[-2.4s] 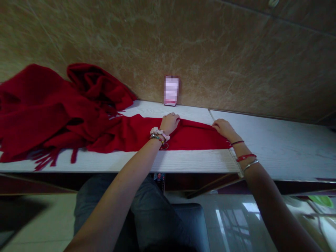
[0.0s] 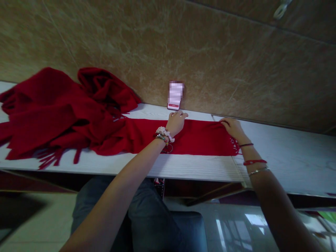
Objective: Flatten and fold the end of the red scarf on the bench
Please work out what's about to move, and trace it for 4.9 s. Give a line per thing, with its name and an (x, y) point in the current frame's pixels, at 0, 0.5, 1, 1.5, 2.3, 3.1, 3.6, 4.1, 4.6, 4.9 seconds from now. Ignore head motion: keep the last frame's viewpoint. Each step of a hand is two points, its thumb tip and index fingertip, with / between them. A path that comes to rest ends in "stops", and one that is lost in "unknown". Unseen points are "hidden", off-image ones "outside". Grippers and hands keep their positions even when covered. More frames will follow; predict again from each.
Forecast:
red fringed scarf: (186, 138) (187, 144) (186, 145) (187, 143) (187, 139) (187, 139) (190, 139) stops
left hand: (184, 119)/(187, 117) (191, 138)/(188, 128) (190, 137)/(190, 128) (187, 137)/(186, 129) (185, 135)/(184, 128) (184, 133)/(182, 127) (189, 142)/(188, 131) (191, 144)/(191, 135) unknown
right hand: (221, 122)/(218, 122) (212, 133)/(209, 125) (209, 141)/(204, 134) (208, 145)/(205, 137) (204, 148)/(196, 145) (202, 150)/(199, 151) (205, 155)/(203, 155) (206, 144)/(203, 135) (199, 137)/(198, 127) (203, 136)/(200, 130)

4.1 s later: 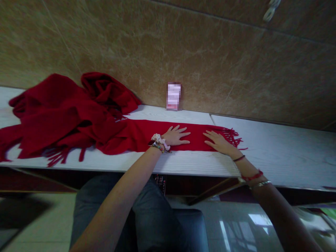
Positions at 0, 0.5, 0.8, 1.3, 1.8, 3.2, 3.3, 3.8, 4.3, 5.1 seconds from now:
right hand: (205, 142)/(202, 134) (198, 136)/(196, 126) (201, 134)/(198, 129) (198, 135)/(194, 130) (203, 133)/(200, 131) (210, 131)/(210, 126) (203, 131)/(200, 123) (211, 130)/(211, 125) (207, 133)/(205, 127) (208, 138)/(205, 131)

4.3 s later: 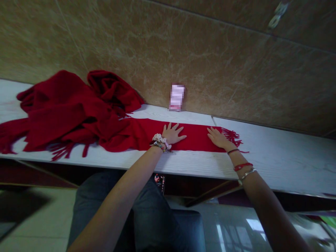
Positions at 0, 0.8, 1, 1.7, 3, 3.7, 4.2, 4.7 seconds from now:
red fringed scarf: (189, 138) (189, 138) (189, 138) (186, 135) (189, 138) (187, 137) (187, 137) (178, 137)
right hand: (208, 135)/(207, 129) (209, 140)/(206, 133) (217, 140)/(215, 133) (194, 137)/(192, 131) unknown

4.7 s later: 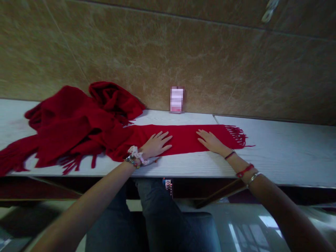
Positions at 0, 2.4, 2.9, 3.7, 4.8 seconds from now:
red fringed scarf: (183, 139) (168, 139) (168, 140) (169, 142) (169, 143)
left hand: (171, 146)/(172, 137) (128, 152)/(135, 151) (145, 150)/(152, 148) (141, 157)/(143, 157) (138, 161)/(136, 164)
right hand: (198, 139)/(195, 132) (177, 152)/(173, 151) (181, 152)/(174, 151) (189, 153)/(184, 154) (189, 153)/(186, 157)

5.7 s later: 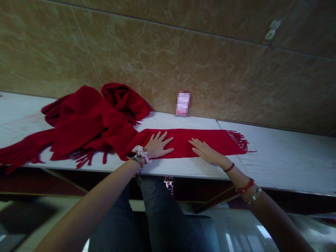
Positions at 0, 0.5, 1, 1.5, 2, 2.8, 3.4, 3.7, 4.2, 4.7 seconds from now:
left hand: (173, 149)/(172, 138) (173, 150)/(168, 135) (172, 150)/(167, 135) (175, 138)/(173, 131) (176, 139)/(170, 131) (176, 141)/(177, 135) (181, 159)/(187, 153) (181, 156)/(187, 152) unknown
right hand: (191, 149)/(187, 141) (190, 137)/(189, 131) (217, 132)/(214, 129) (190, 137)/(187, 132) (209, 131)/(209, 126) (188, 143)/(187, 133) (194, 140)/(195, 133) (196, 138)/(198, 131) (195, 148)/(194, 138) (219, 138)/(219, 132)

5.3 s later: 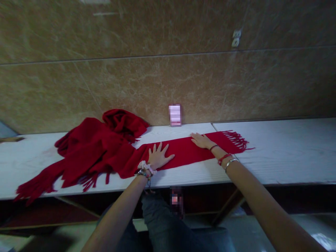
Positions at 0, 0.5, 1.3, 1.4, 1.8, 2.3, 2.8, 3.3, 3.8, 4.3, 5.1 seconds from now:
left hand: (174, 155)/(168, 145) (174, 155)/(168, 145) (174, 155)/(168, 145) (174, 155)/(168, 145) (173, 155)/(170, 146) (174, 166)/(178, 162) (179, 164)/(181, 161) (177, 161)/(180, 160) (176, 162)/(183, 162) (174, 169)/(184, 169) (176, 156)/(172, 148)
right hand: (192, 140)/(190, 135) (221, 132)/(220, 128) (209, 144)/(207, 139) (219, 142)/(217, 137) (200, 144)/(198, 137) (194, 164)/(188, 160) (197, 156)/(187, 154) (194, 157)/(192, 159) (194, 161)/(190, 163) (198, 162)/(192, 166) (186, 154)/(182, 148)

